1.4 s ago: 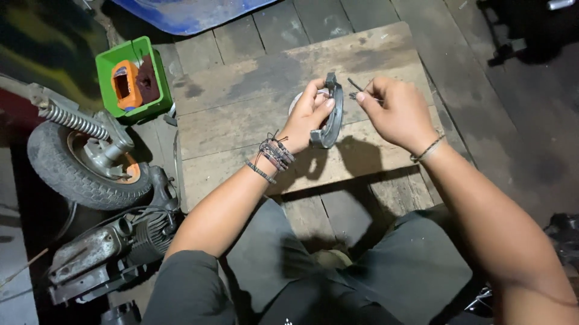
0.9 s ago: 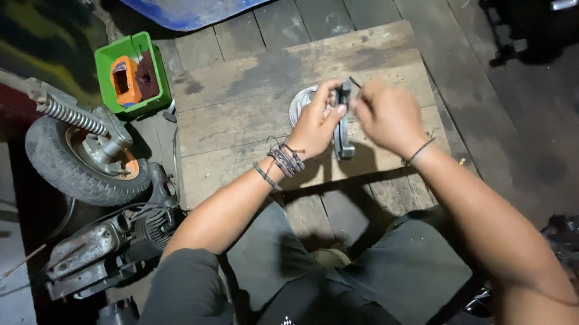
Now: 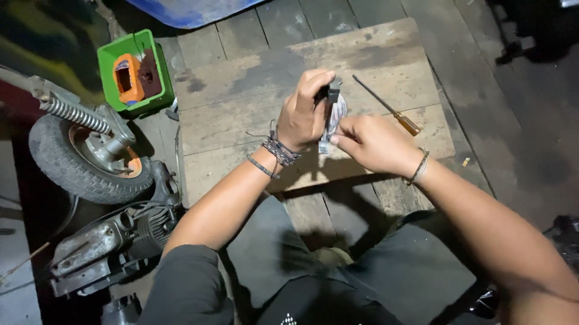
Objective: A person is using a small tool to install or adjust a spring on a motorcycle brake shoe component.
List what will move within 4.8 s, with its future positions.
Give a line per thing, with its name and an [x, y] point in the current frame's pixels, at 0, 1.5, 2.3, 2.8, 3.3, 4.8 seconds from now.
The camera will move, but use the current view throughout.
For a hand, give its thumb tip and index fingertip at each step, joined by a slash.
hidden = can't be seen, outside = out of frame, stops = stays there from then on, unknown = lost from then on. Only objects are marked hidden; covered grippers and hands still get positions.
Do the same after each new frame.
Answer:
curved grey metal brake shoe: [328, 117] [332, 106] [332, 109] [335, 110] [333, 116] [339, 117]
left hand: [323, 97]/[331, 75] [329, 92]/[330, 68] [332, 95]/[336, 70] [332, 91]/[336, 64] [328, 96]/[337, 69] [340, 100]/[343, 78]
right hand: [339, 139]/[347, 143] [346, 124]/[351, 126] [341, 132]/[346, 134] [343, 96]/[354, 110] [338, 132]/[346, 136] [356, 109]/[361, 114]

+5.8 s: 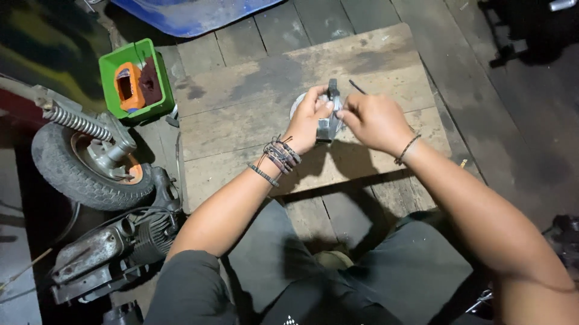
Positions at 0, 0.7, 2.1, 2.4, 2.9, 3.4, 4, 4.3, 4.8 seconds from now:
small dark scraping tool: [337, 113] hidden [340, 123] hidden hidden hidden hidden hidden [340, 125]
left hand: [332, 103]/[333, 87] [324, 93]/[322, 67] [324, 96]/[328, 76] [330, 102]/[336, 88] [329, 101]/[334, 83] [328, 102]/[335, 81] [335, 110]/[342, 92] stops
right hand: [343, 115]/[351, 117] [335, 107]/[348, 122] [345, 126]/[347, 128] [332, 140]/[338, 138] [337, 133]/[348, 139] [339, 133]/[348, 133] [350, 119]/[362, 118] [366, 90]/[378, 95] [351, 127]/[351, 124]

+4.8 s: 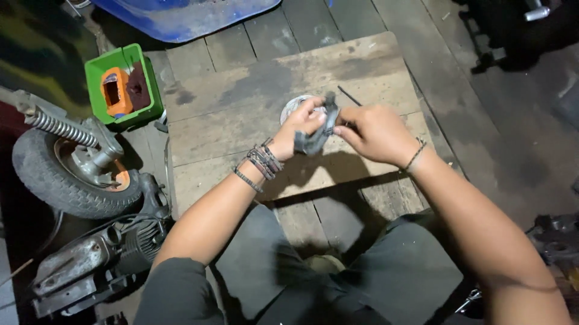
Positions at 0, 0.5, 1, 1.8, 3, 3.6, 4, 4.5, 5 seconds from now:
small dark scraping tool: [331, 130] hidden hidden hidden hidden [327, 126] [335, 115] [345, 101] [355, 87]
left hand: [326, 116]/[331, 99] [326, 120]/[330, 105] [324, 113]/[327, 94] [322, 110]/[326, 93] [323, 109]/[328, 86] [317, 108]/[319, 82] [315, 109]/[320, 83] [313, 104]/[319, 79] [324, 111]/[327, 90]
right hand: [341, 132]/[342, 128] [343, 127]/[348, 127] [339, 117]/[345, 120] [333, 129]/[336, 133] [346, 111]/[354, 116] [331, 125]/[343, 135] [326, 150]/[337, 156] [328, 148]/[335, 150] [362, 89]/[358, 90]

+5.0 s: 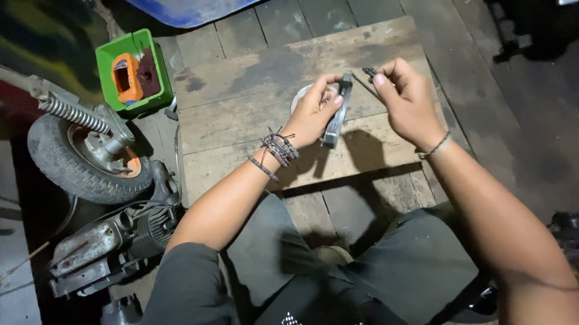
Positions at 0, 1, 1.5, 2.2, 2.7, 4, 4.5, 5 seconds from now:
curved grey metal brake shoe: [338, 111] [333, 90] [330, 96] [325, 84] [339, 99] [335, 94] [329, 82] [327, 86]
small dark scraping tool: [370, 73] [400, 61] hidden hidden [367, 74] [364, 70] [359, 75] [368, 71]
left hand: [337, 99]/[340, 77] [339, 94]/[338, 78] [333, 99]/[338, 83] [334, 89]/[330, 74] [351, 100]/[349, 84] [348, 99]/[344, 80] [340, 82]/[337, 66] [340, 92]/[332, 73]
right hand: [378, 75]/[373, 77] [408, 61]/[401, 73] [362, 94]/[371, 97] [361, 101]/[367, 105] [364, 87]/[368, 89] [365, 77]/[364, 89] [364, 82]/[365, 100] [372, 71]/[370, 100]

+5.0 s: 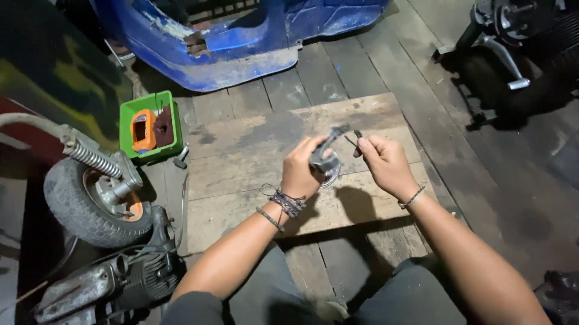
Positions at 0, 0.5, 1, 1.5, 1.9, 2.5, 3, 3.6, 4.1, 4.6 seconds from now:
left hand: [335, 154]/[329, 138] [343, 153]/[340, 140] [336, 149]/[331, 136] [346, 153]/[341, 140] [337, 150]/[332, 137] [344, 155]/[340, 138] [330, 149]/[324, 134] [332, 148]/[327, 134] [342, 153]/[338, 139] [335, 153]/[328, 138]
right hand: [361, 138]/[361, 161] [352, 140]/[356, 161] [361, 144]/[361, 160] [354, 145]/[352, 160] [358, 151]/[358, 163] [355, 147]/[360, 161] [359, 148]/[364, 158] [354, 156]/[361, 163] [352, 151]/[360, 160] [359, 148]/[368, 156]

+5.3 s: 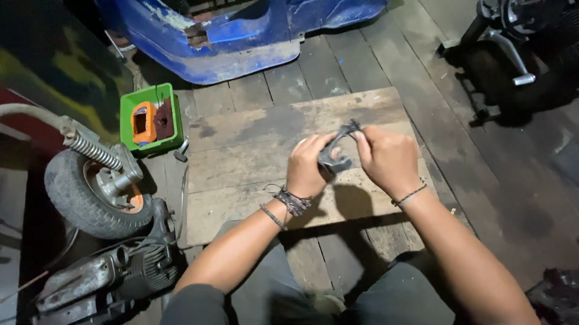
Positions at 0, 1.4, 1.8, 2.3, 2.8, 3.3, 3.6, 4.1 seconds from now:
curved grey metal brake shoe: [330, 147] [329, 144] [322, 136] [326, 140] [323, 138] [332, 150] [325, 142] [322, 137]
small dark scraping tool: [356, 127] [356, 126] [361, 125] [353, 128] [344, 146] [355, 131] [358, 125] [339, 153]
left hand: [340, 151]/[335, 136] [338, 146]/[335, 131] [326, 139]/[325, 129] [331, 146]/[330, 133] [334, 142]/[329, 127] [341, 155]/[337, 140] [326, 152]/[327, 136] [331, 143]/[327, 128]
right hand: [358, 139]/[366, 145] [360, 138]/[368, 151] [364, 138]/[369, 145] [354, 138]/[363, 150] [349, 155]/[356, 161] [355, 139]/[360, 148] [358, 136]/[365, 146] [344, 162]/[352, 167]

